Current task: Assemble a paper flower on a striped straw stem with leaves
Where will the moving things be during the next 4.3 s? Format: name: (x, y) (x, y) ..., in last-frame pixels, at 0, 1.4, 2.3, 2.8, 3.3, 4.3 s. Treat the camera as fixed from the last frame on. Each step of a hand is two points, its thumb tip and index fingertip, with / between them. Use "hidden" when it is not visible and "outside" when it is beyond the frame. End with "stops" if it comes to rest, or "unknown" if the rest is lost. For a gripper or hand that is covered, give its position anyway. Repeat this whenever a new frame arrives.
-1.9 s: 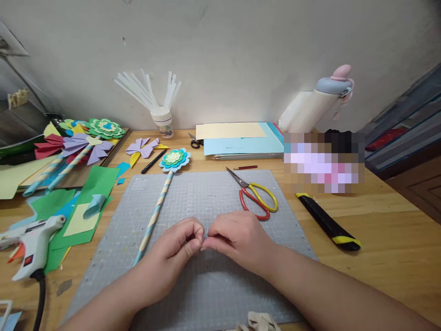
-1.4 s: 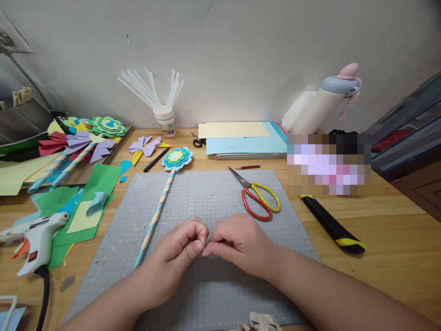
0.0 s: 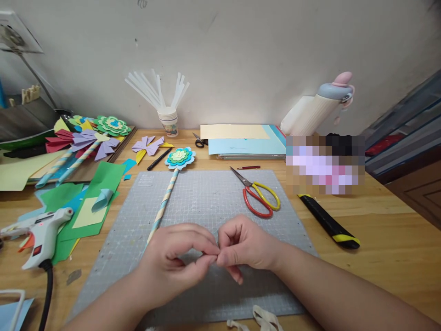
left hand: (213, 254)/(222, 259) (215, 240)/(218, 244) (173, 226)/(175, 229) (169, 198)/(165, 196) (197, 208)/(201, 209) (202, 202)/(206, 202)
right hand: (215, 265)/(228, 260) (221, 253)/(228, 241) (294, 218)/(300, 256) unknown

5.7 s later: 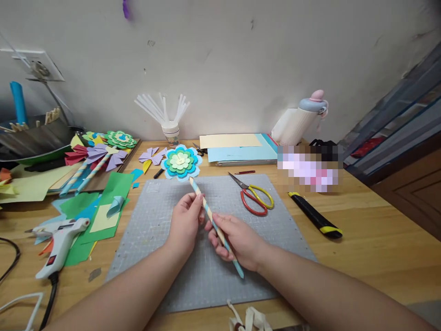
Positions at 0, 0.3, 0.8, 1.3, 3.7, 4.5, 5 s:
blue paper flower on striped stem: (195, 188) (196, 188) (195, 188) (195, 191) (190, 187) (178, 204) (188, 195)
left hand: (204, 192)/(206, 199) (205, 195)/(206, 200) (207, 198)/(212, 200) (202, 194)/(208, 197) (147, 197)/(130, 185) (176, 193)/(175, 187) (199, 207)/(204, 204)
right hand: (211, 212)/(209, 226) (211, 215)/(211, 227) (212, 214)/(211, 227) (208, 216)/(214, 223) (213, 211)/(210, 220) (200, 239)/(207, 240) (208, 221)/(199, 231)

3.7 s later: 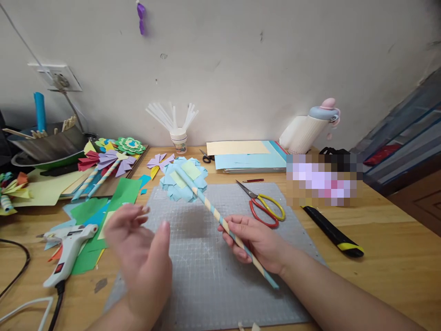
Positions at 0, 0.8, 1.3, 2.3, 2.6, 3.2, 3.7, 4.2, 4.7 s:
blue paper flower on striped stem: (201, 196) (187, 214) (197, 205) (213, 206) (208, 204) (206, 198) (222, 187) (224, 187) (223, 203)
purple paper bow: (161, 162) (161, 162) (161, 162) (161, 162) (162, 161) (154, 148) (169, 186) stops
yellow pleated paper leaves: (154, 171) (154, 171) (154, 171) (154, 171) (154, 171) (154, 171) (160, 161) (157, 148) (201, 259)
left hand: (158, 206)/(142, 194) (187, 202)/(185, 196) (210, 217)/(214, 213) unknown
right hand: (225, 223)/(221, 232) (211, 252)/(217, 252) (219, 232)/(210, 242) (220, 230)/(220, 233) (219, 230)/(219, 236) (220, 226)/(219, 232) (230, 213)/(226, 216) (229, 212)/(226, 217) (228, 219)/(225, 222)

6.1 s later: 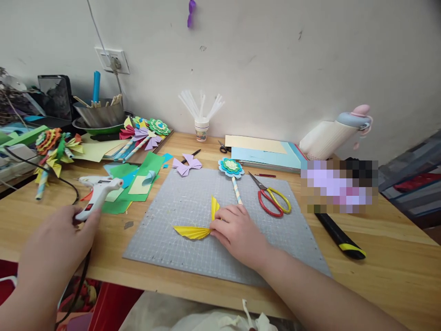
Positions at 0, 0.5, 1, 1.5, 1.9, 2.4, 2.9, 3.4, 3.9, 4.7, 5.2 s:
yellow pleated paper leaves: (208, 231) (234, 216) (233, 217) (223, 214) (212, 219) (212, 207) (212, 207) (212, 207) (212, 207) (214, 210) (216, 209)
white hot glue gun: (101, 190) (113, 180) (134, 183) (132, 184) (161, 193) (241, 200) (243, 199) (266, 186) (255, 242) (243, 225) (240, 225)
small blue paper square: (165, 166) (165, 166) (165, 166) (165, 166) (165, 166) (165, 166) (165, 165) (179, 169) (198, 205) hidden hidden
left hand: (102, 210)/(89, 219) (109, 212)/(101, 213) (129, 215)/(121, 215) (127, 217)/(120, 217) (153, 227)/(148, 229) (209, 214)/(206, 210) (167, 166)/(167, 163) (183, 173)/(181, 171) (202, 207)/(203, 204) (211, 221)/(212, 222) (209, 220)/(210, 225)
right hand: (212, 231)/(211, 234) (233, 214)/(224, 219) (235, 221)/(233, 218) (228, 222)/(226, 222) (215, 221)/(210, 218) (225, 215)/(216, 201) (225, 223)/(217, 205) (254, 193)/(245, 188) (237, 246)/(231, 245) (230, 226)/(226, 221) (229, 227)/(226, 224)

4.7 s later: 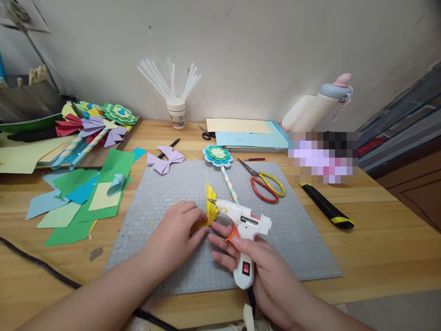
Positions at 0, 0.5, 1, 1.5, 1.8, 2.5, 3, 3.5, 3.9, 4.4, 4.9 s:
yellow pleated paper leaves: (209, 217) (210, 215) (207, 214) (201, 215) (197, 218) (197, 218) (197, 218) (197, 218) (197, 218) (198, 216) (197, 199)
white hot glue gun: (246, 230) (243, 230) (241, 230) (261, 235) (252, 230) (245, 245) (245, 246) (252, 236) (251, 235) (253, 234) (252, 215)
small blue paper square: hidden hidden hidden hidden (173, 211) (179, 208) (184, 212) (171, 199) (175, 196) (174, 198) (174, 200)
left hand: (206, 226)/(206, 227) (202, 225)/(204, 231) (200, 227)/(202, 232) (192, 222)/(194, 227) (189, 212)/(193, 211) (182, 209)/(180, 209) (188, 211)/(189, 206) (173, 197)/(172, 198) (175, 198)/(176, 197) (195, 223)/(195, 220) (191, 215)/(188, 217)
right hand: (231, 233)/(224, 224) (230, 235)/(224, 228) (228, 234)/(221, 228) (242, 241)/(235, 239) (234, 237)/(229, 238) (232, 246)/(225, 256) (233, 245)/(221, 257) (242, 234)/(230, 245) (240, 233)/(229, 244) (242, 232)/(230, 245) (235, 219)/(233, 216)

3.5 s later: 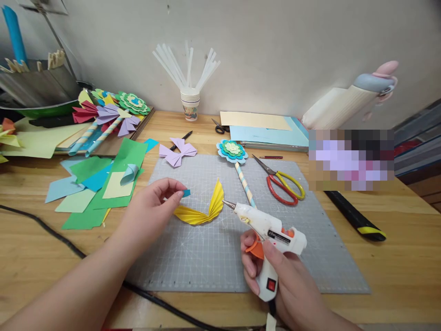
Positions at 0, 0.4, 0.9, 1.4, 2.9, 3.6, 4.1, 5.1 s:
yellow pleated paper leaves: (208, 216) (208, 216) (211, 212) (214, 195) (211, 209) (176, 178) (219, 214) (208, 233)
white hot glue gun: (273, 240) (272, 238) (273, 238) (274, 218) (273, 190) (228, 203) (227, 195) (227, 195)
left hand: (187, 191)/(186, 192) (188, 192)/(188, 191) (207, 219)/(208, 216) (208, 212)/(204, 214) (213, 210)/(209, 208) (177, 183)/(178, 179) (220, 217)/(220, 215) (204, 211)/(199, 200)
right hand: (262, 237)/(246, 247) (260, 236)/(245, 245) (261, 234)/(246, 246) (255, 220)/(251, 216) (243, 193)/(248, 187) (227, 198)/(234, 231) (228, 199)/(230, 209) (217, 213)/(222, 218)

